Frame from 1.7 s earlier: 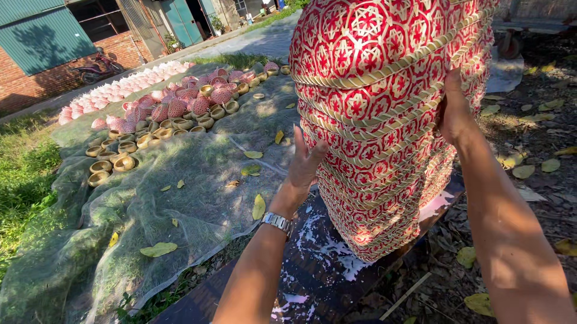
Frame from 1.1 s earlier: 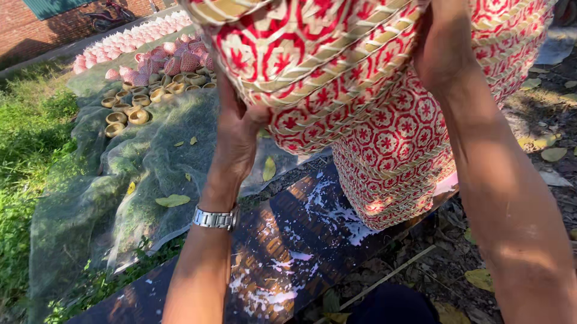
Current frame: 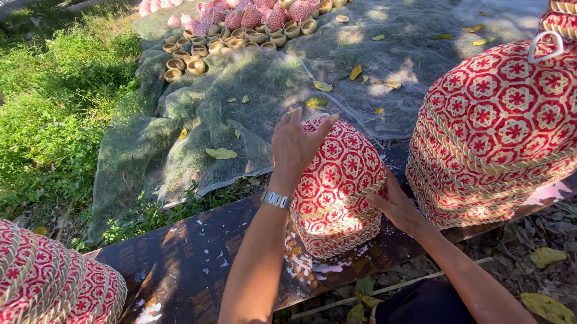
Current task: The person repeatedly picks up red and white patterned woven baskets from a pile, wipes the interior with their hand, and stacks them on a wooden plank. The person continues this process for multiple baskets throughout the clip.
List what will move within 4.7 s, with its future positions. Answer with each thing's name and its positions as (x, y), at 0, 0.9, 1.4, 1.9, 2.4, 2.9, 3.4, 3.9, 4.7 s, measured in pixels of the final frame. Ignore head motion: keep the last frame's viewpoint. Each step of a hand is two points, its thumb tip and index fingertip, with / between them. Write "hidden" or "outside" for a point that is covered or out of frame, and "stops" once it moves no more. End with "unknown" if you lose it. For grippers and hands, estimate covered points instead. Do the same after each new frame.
red and white woven basket: (335, 169) (281, 121) (214, 232) (227, 263) (232, 263) (232, 262) (227, 264) (225, 267) (219, 266)
left hand: (332, 123)/(298, 115) (220, 79)/(233, 97) (176, 238)/(191, 227) (190, 254)/(177, 236) (188, 261)/(180, 235) (188, 262)/(182, 232) (187, 268)/(178, 235) (187, 264)/(183, 233) (172, 263)/(166, 235)
right hand: (367, 194)/(380, 157) (369, 202)/(392, 156) (252, 252)/(259, 218) (248, 259)/(248, 237) (220, 287)/(209, 261) (222, 287)/(209, 258) (218, 288)/(199, 266) (215, 299)/(194, 268) (212, 291)/(196, 263)

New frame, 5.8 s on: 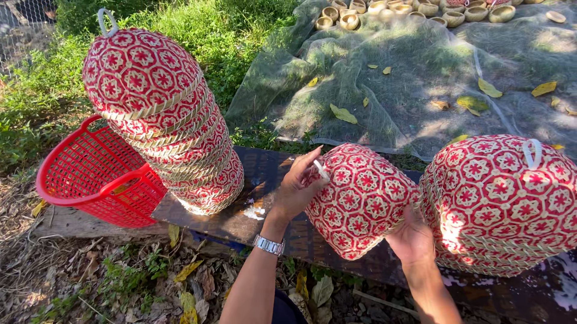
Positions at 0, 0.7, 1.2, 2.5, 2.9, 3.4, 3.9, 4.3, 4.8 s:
red and white woven basket: (361, 200) (356, 191) (327, 185) (326, 201) (333, 192) (353, 199) (319, 211) (312, 212) (293, 191)
left hand: (326, 181)/(322, 152) (301, 161)/(308, 169) (285, 180)/(305, 171) (282, 183)/(305, 180) (286, 177)/(309, 176) (299, 158)/(307, 174) (304, 170)/(297, 170) (280, 178)/(267, 178) (271, 176)/(258, 174)
right hand: (410, 201)/(404, 186) (338, 207)/(331, 196) (302, 217)/(301, 187) (301, 226)/(299, 196) (302, 227)/(308, 180) (355, 173)/(342, 174) (345, 200)/(340, 196) (342, 211)/(348, 201) (307, 188)/(319, 177)

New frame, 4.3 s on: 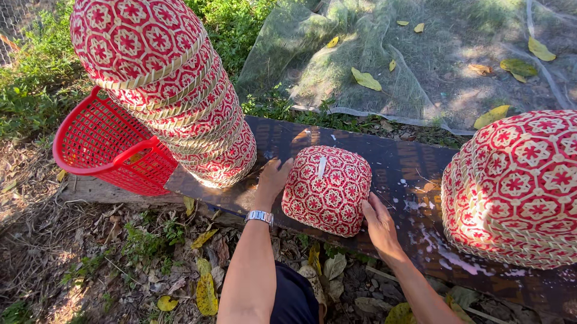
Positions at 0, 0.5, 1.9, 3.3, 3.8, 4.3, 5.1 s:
red and white woven basket: (327, 190) (305, 167) stops
red and white woven basket: (518, 176) (518, 176) (559, 183) (503, 65) (363, 146) (367, 163) (370, 155)
left hand: (295, 156)/(280, 155) (285, 154)/(271, 150) outside (456, 4)/(474, 14) (331, 159)/(346, 160) (322, 168)/(336, 161) (316, 155)/(331, 139)
right hand: (362, 196)/(369, 183) (324, 170)/(338, 155) outside outside (394, 210)/(397, 170) (352, 213)/(342, 166) (346, 213)/(336, 160)

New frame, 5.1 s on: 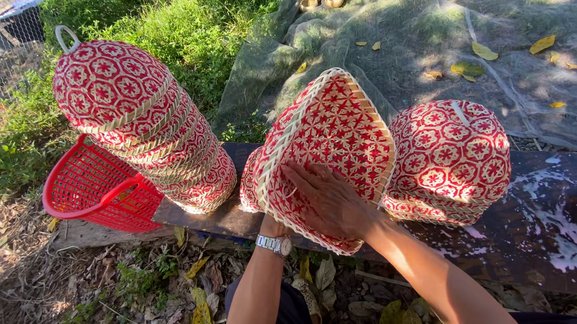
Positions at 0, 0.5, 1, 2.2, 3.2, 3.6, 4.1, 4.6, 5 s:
red and white woven basket: (325, 162) (356, 174) (344, 199) (267, 131) (282, 169) (275, 176) stops
red and white woven basket: (448, 155) (448, 155) (448, 155) (448, 155) (448, 155) (444, 154) (453, 149) (345, 114) (341, 172)
left hand: (277, 168)/(291, 153) (280, 154)/(290, 140) (314, 180)/(311, 153) (227, 92)/(230, 89) (261, 137)/(252, 134) (420, 123)/(407, 116) (455, 85)/(447, 86) (305, 115)/(317, 111) (291, 176)/(304, 168)
right hand: (305, 213)/(289, 169) (388, 184)/(373, 166) (413, 160)/(389, 156) (357, 226)/(344, 230) (356, 230)/(347, 228) (492, 157)/(476, 147) (518, 175)/(501, 177) (408, 196)/(414, 169) (319, 208)/(310, 172)

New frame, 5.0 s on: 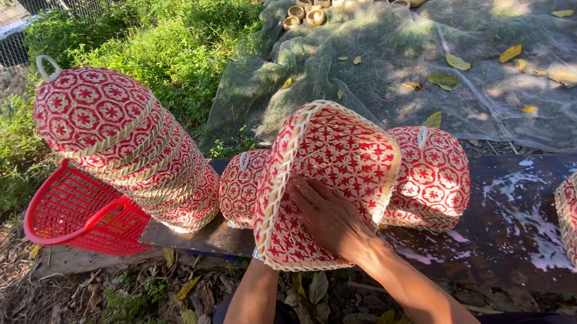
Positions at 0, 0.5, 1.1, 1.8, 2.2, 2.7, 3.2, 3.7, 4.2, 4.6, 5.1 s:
red and white woven basket: (325, 184) (331, 184) (328, 183) (287, 137) (261, 168) (256, 179) (255, 182) (261, 180) (250, 180) stops
red and white woven basket: (426, 176) (426, 176) (426, 176) (426, 176) (426, 176) (426, 176) (426, 176) (426, 176) (426, 176) (423, 171) (421, 154)
left hand: (276, 191)/(288, 182) (287, 198)/(299, 183) (283, 194)/(299, 178) (241, 130)/(244, 135) (251, 133)/(241, 116) (238, 145)/(235, 133) (229, 147)/(224, 146) (236, 134)/(230, 131) (323, 136)/(314, 127) (438, 128)/(425, 129) (378, 110)/(377, 117)
right hand: (303, 221)/(292, 187) (303, 223)/(297, 180) (297, 226)/(292, 181) (335, 157)/(327, 144) (290, 185)/(278, 188) (272, 208)/(283, 191) (346, 249)/(338, 231) (405, 244)/(399, 223) (458, 182)/(460, 170) (476, 201)/(480, 189) (484, 150)/(463, 152)

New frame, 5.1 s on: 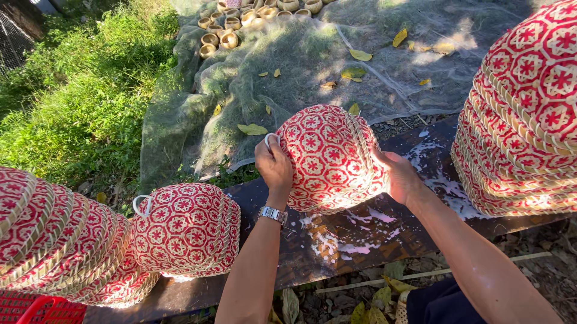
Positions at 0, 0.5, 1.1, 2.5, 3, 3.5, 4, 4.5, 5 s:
red and white woven basket: (325, 158) (249, 151) (247, 200) (293, 221) (292, 221) (282, 210) (251, 159) (141, 199) (174, 218)
red and white woven basket stack: (377, 167) (370, 166) (405, 164) stops
left hand: (270, 131)/(275, 136) (203, 152)/(220, 150) (210, 215)/(231, 204) (246, 216)/(249, 198) (245, 216)/(248, 198) (231, 207)/(230, 190) (181, 202)/(174, 185) (80, 240)/(72, 224) (98, 226)/(112, 218)
right hand: (368, 143)/(359, 146) (396, 141)/(386, 144) (337, 189)/(344, 159) (271, 231)/(257, 206) (276, 238)/(263, 204) (269, 250)/(272, 231) (294, 192)/(289, 181) (203, 196)/(199, 182) (211, 249)/(213, 227)

